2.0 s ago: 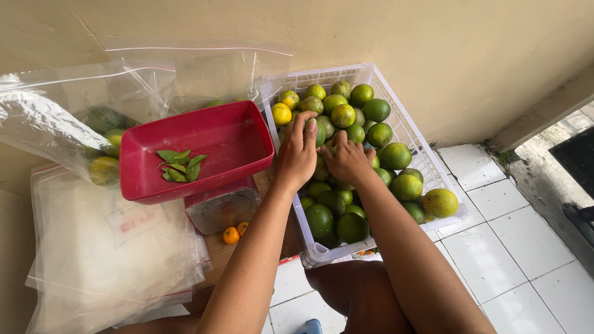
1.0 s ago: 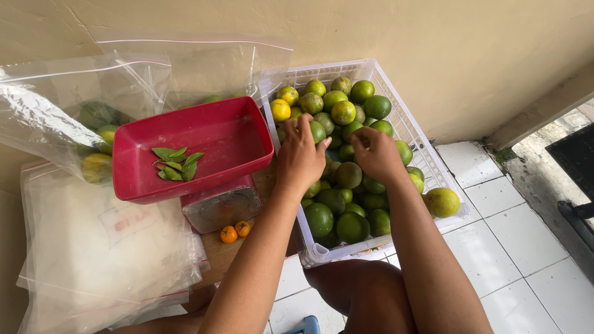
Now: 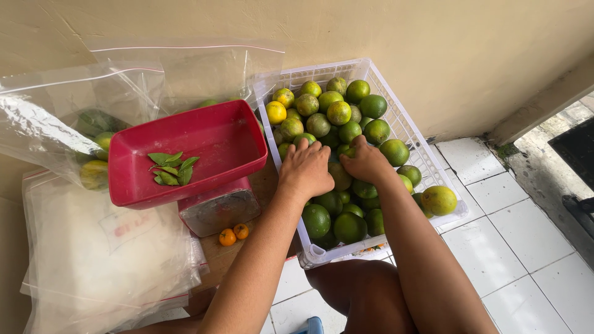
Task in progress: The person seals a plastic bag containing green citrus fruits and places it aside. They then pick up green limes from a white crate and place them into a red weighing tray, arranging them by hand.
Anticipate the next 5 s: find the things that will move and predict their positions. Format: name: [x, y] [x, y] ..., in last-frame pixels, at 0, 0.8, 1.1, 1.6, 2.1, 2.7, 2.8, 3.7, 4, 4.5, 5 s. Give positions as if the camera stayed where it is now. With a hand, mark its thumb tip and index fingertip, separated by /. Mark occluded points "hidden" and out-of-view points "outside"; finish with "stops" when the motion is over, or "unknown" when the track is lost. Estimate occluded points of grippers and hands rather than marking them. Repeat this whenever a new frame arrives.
large green lime: [394, 152] [394, 152] [394, 152] [394, 152] [394, 152] [394, 152] [394, 152] hidden hidden [356, 135] [360, 133]
yellow-green lime: [339, 112] [339, 112] [339, 112] [342, 124] [345, 132] [349, 140] stops
bright green lime: [304, 144] [313, 134] [306, 129] [305, 129] [312, 135] [302, 126] [303, 126] [317, 138] [324, 144] [325, 129] [328, 129]
smooth dark green lime: hidden hidden hidden hidden [337, 141] [365, 115] [362, 105] [352, 93] stops
left hand: [320, 175]/[323, 164] [329, 148]/[312, 118] [320, 141]/[306, 115] [327, 127]/[304, 113] [304, 117]/[310, 119] [299, 119]/[293, 113] [300, 119]/[293, 113] [316, 123]/[311, 123] [326, 134]/[330, 133] [328, 123]/[322, 116] [319, 116]/[321, 116]
right hand: [342, 154]/[354, 147] [356, 132]/[358, 116] [338, 150]/[355, 125] [323, 147]/[330, 126] [335, 129]/[334, 127] [381, 116]/[374, 112] [384, 116]/[382, 111] [368, 156]/[380, 136] [369, 160]/[383, 140] [366, 112]/[355, 116] [372, 113]/[360, 117]

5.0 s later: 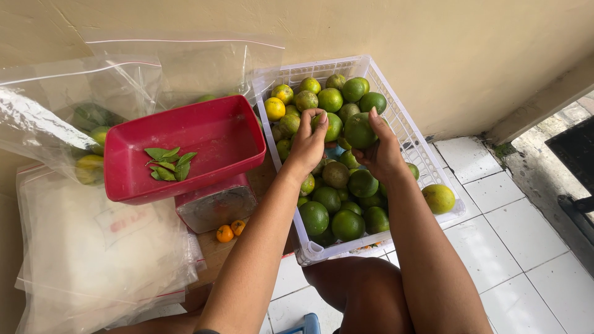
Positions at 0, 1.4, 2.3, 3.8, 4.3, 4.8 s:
large green lime: [360, 131] [353, 126] [312, 120] [153, 171] stops
bright green lime: [328, 126] [327, 145] hidden hidden hidden hidden
left hand: [320, 114]/[322, 113] [340, 153]/[325, 133] [318, 156]/[313, 145] [115, 155]/[128, 152] [185, 153]/[193, 149] [313, 143]/[308, 110]
right hand: [372, 110]/[360, 115] [367, 111]/[353, 105] [314, 105]/[326, 99] [139, 158]/[149, 146] [231, 113]/[230, 104] [326, 143]/[323, 115]

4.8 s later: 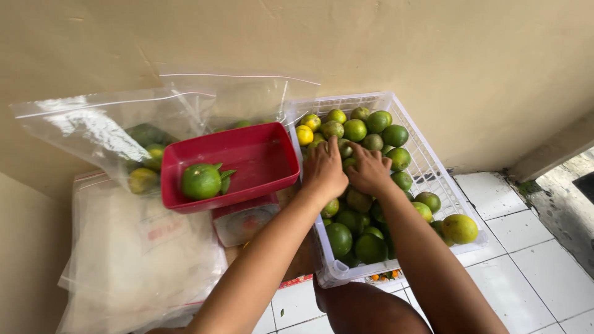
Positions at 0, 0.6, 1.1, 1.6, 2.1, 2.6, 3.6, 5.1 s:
yellow-green lime: [361, 169] [361, 169] [361, 169] [361, 169] [361, 169] [361, 169] [361, 169] [372, 140]
brownish green lime: hidden hidden [345, 157] [372, 156] [374, 149] [375, 149] [378, 182] [372, 182]
left hand: [339, 167]/[335, 138] [338, 179]/[326, 158] [337, 174]/[327, 154] [330, 162]/[324, 165] [327, 124]/[348, 140] [335, 139]/[340, 145] [348, 166]/[335, 146] [345, 147]/[336, 138]
right hand: [349, 169]/[347, 143] [335, 163]/[343, 142] [344, 173]/[340, 147] [358, 171]/[369, 144] [391, 129]/[363, 143] [386, 134]/[373, 140] [366, 190]/[385, 176] [372, 148]/[379, 128]

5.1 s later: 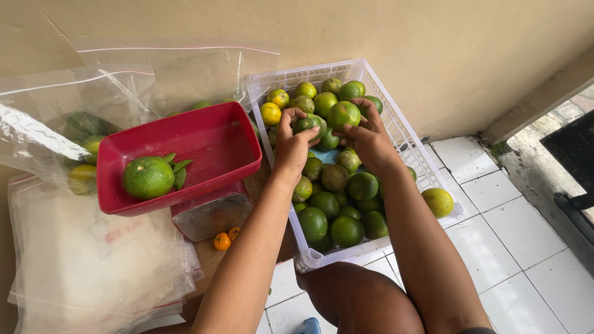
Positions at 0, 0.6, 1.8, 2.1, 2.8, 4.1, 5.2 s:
yellow-green lime: [343, 116] [347, 127] [350, 122] [353, 126] [336, 123] [131, 140] [145, 145]
small deep green lime: [309, 127] [310, 123] [315, 129] [327, 149] [325, 154] stops
left hand: [316, 126]/[305, 116] [313, 112]/[304, 106] [320, 121]/[319, 113] [328, 151]/[324, 137] [334, 128]/[322, 108] [102, 149]/[116, 138] [139, 174]/[130, 140]
right hand: [345, 124]/[352, 102] [358, 109]/[345, 107] [338, 127]/[349, 106] [349, 115]/[353, 108] [349, 115]/[333, 106] [135, 155]/[131, 122] [155, 156]/[135, 126]

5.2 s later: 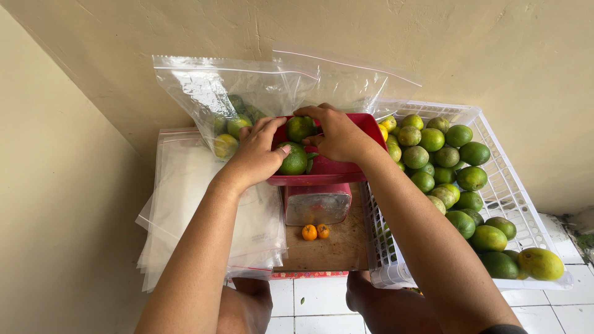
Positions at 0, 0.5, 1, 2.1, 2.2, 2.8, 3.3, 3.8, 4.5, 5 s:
yellow-green lime: [300, 129] [309, 135] [317, 139] [313, 139] stops
scarred dark green lime: [398, 242] [398, 242] [398, 242] [398, 242] [398, 242] [398, 242] [413, 218] [429, 193] [420, 169] [421, 172]
round dark green lime: [431, 259] [431, 259] [431, 259] [431, 259] [431, 259] [431, 259] [431, 259] [441, 228] [457, 182] [460, 178]
left hand: [289, 150]/[285, 122] [294, 148]/[293, 130] [304, 140]/[301, 125] [308, 150]/[309, 140] [308, 150]/[310, 141] [428, 187]/[445, 179] [415, 262]/[406, 227] [441, 215]/[437, 181] [438, 156]/[424, 155] [427, 148]/[431, 152]
right hand: [304, 140]/[295, 113] [314, 141]/[306, 117] [321, 146]/[314, 121] [337, 131]/[321, 129] [336, 131]/[321, 127] [424, 164]/[420, 151] [422, 241]/[404, 214] [423, 215]/[430, 190] [441, 178]/[459, 169] [484, 171]/[465, 159]

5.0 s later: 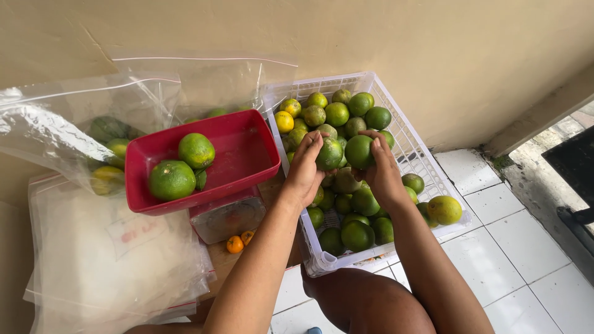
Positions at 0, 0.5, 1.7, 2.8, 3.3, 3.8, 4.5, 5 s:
scarred dark green lime: [328, 153] [322, 148] [331, 150] [333, 149] [332, 147] [334, 148] [346, 153] [340, 121]
round dark green lime: [360, 151] [360, 163] [371, 166] [370, 151] [359, 165] [347, 183] [347, 183] hidden
left hand: [320, 131]/[327, 132] [314, 130]/[316, 131] [342, 143]/[326, 132] [343, 146]/[326, 131] [325, 130]/[328, 125] [338, 137]/[330, 126] [333, 141]/[336, 136] [326, 123]/[322, 99]
right hand: [378, 139]/[361, 131] [345, 161]/[355, 149] [390, 138]/[365, 150] [358, 152]/[370, 133] [343, 165]/[350, 151] [365, 148]/[357, 144] [338, 172]/[352, 134] [330, 139]/[353, 100]

